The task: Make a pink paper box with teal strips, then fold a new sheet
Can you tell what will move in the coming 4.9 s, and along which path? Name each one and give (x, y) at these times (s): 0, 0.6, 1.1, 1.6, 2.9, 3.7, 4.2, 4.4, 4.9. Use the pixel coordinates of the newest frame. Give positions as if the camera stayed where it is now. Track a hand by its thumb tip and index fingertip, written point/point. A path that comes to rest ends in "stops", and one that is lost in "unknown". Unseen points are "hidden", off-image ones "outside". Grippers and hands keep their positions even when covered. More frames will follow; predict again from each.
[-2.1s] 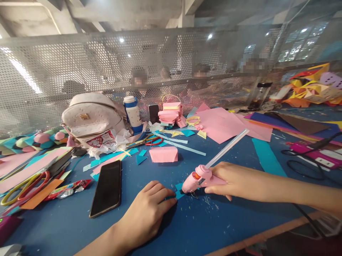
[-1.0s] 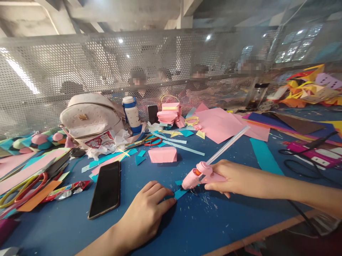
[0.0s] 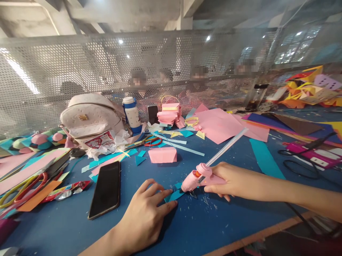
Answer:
pink hot glue gun: (200, 177) (199, 177) (200, 176) (198, 178) (203, 176) (220, 137) (215, 140) stops
left hand: (163, 209)/(179, 203) (162, 208)/(178, 201) (160, 204)/(178, 191) (170, 197)/(169, 193) (166, 192)/(168, 189) stops
right hand: (203, 188)/(206, 191) (202, 188)/(204, 191) (202, 187)/(203, 190) (200, 189)/(202, 193) (202, 187)/(206, 191) (214, 143)/(211, 150) (210, 145)/(208, 146) (221, 150)/(221, 148) (185, 186)/(182, 183)

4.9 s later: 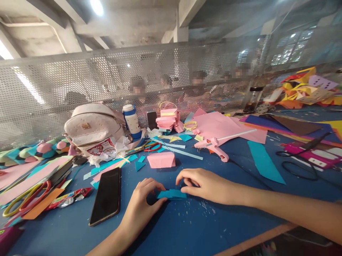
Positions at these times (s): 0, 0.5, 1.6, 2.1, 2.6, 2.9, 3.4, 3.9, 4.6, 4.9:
right hand: (182, 190)/(179, 187) (175, 191)/(180, 191) (175, 193)/(180, 192) (176, 193)/(181, 192) (175, 193)/(180, 193) (176, 191)/(178, 191) (178, 196)/(181, 196) (178, 197)/(184, 197) (175, 199)/(174, 188) (174, 195)/(176, 192)

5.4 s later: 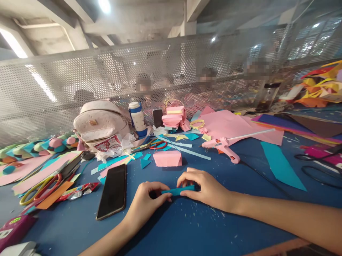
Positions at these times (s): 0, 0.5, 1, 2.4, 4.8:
left hand: (171, 192)/(173, 197) (169, 189)/(172, 186) (170, 192)/(172, 185) (171, 192)/(172, 192) unknown

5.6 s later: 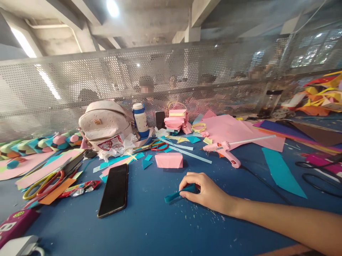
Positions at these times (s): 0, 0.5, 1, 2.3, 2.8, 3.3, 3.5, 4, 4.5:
folded teal paper strip: (179, 193) (179, 194) (178, 190) (179, 189) (178, 190) (174, 178) (174, 179) (177, 180) (182, 187)
right hand: (181, 193)/(181, 193) (181, 192)/(180, 192) (181, 191)/(181, 191) (181, 191)/(182, 191) (180, 190)/(184, 194) (185, 173)/(184, 177) (186, 171)/(184, 175) (184, 180)/(179, 176) (181, 196)/(178, 182)

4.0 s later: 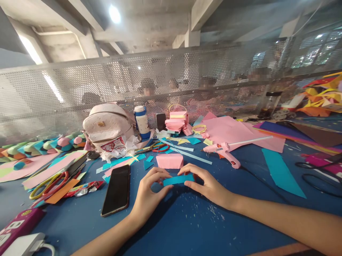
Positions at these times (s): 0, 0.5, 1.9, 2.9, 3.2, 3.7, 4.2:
folded teal paper strip: (178, 180) (182, 187) (177, 189) (176, 178) (175, 176) (175, 177) (168, 158)
left hand: (172, 183)/(173, 179) (173, 181)/(173, 188) (176, 188)/(175, 195) (168, 176)/(169, 179) (166, 174)/(167, 175) (157, 170)/(157, 167) (168, 155)/(167, 150)
right hand: (184, 180)/(179, 176) (182, 195)/(178, 182) (180, 185)/(184, 188) (185, 174)/(189, 180) (186, 172)/(191, 176) (186, 172)/(187, 175) (181, 155)/(182, 159)

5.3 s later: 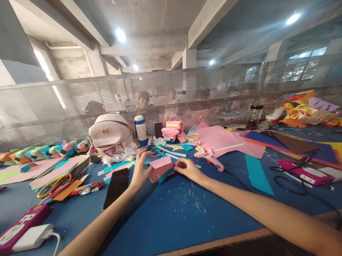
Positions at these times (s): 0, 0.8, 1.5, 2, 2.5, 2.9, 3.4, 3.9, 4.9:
folded teal paper strip: (166, 175) (166, 177) (170, 176) (174, 177) (174, 176) (168, 173) (169, 179) (169, 180) (168, 174)
folded pink paper box: (161, 169) (162, 171) (166, 173) (166, 173) (166, 173) (165, 170) (166, 172) (167, 173) (166, 166)
left hand: (153, 166)/(154, 155) (157, 166)/(157, 168) (172, 173)/(170, 170) (173, 175)/(174, 169) (178, 181)/(175, 171) (166, 176)/(170, 165) (165, 182)/(168, 174) (164, 186)/(166, 176) (157, 174)/(164, 170)
right hand: (173, 168)/(177, 168) (172, 168)/(174, 169) (174, 164)/(175, 164) (176, 162)/(178, 164) (175, 161)/(177, 162) (173, 168)/(171, 162) (172, 179)/(176, 176) (174, 179)/(178, 177) (177, 170)/(176, 169)

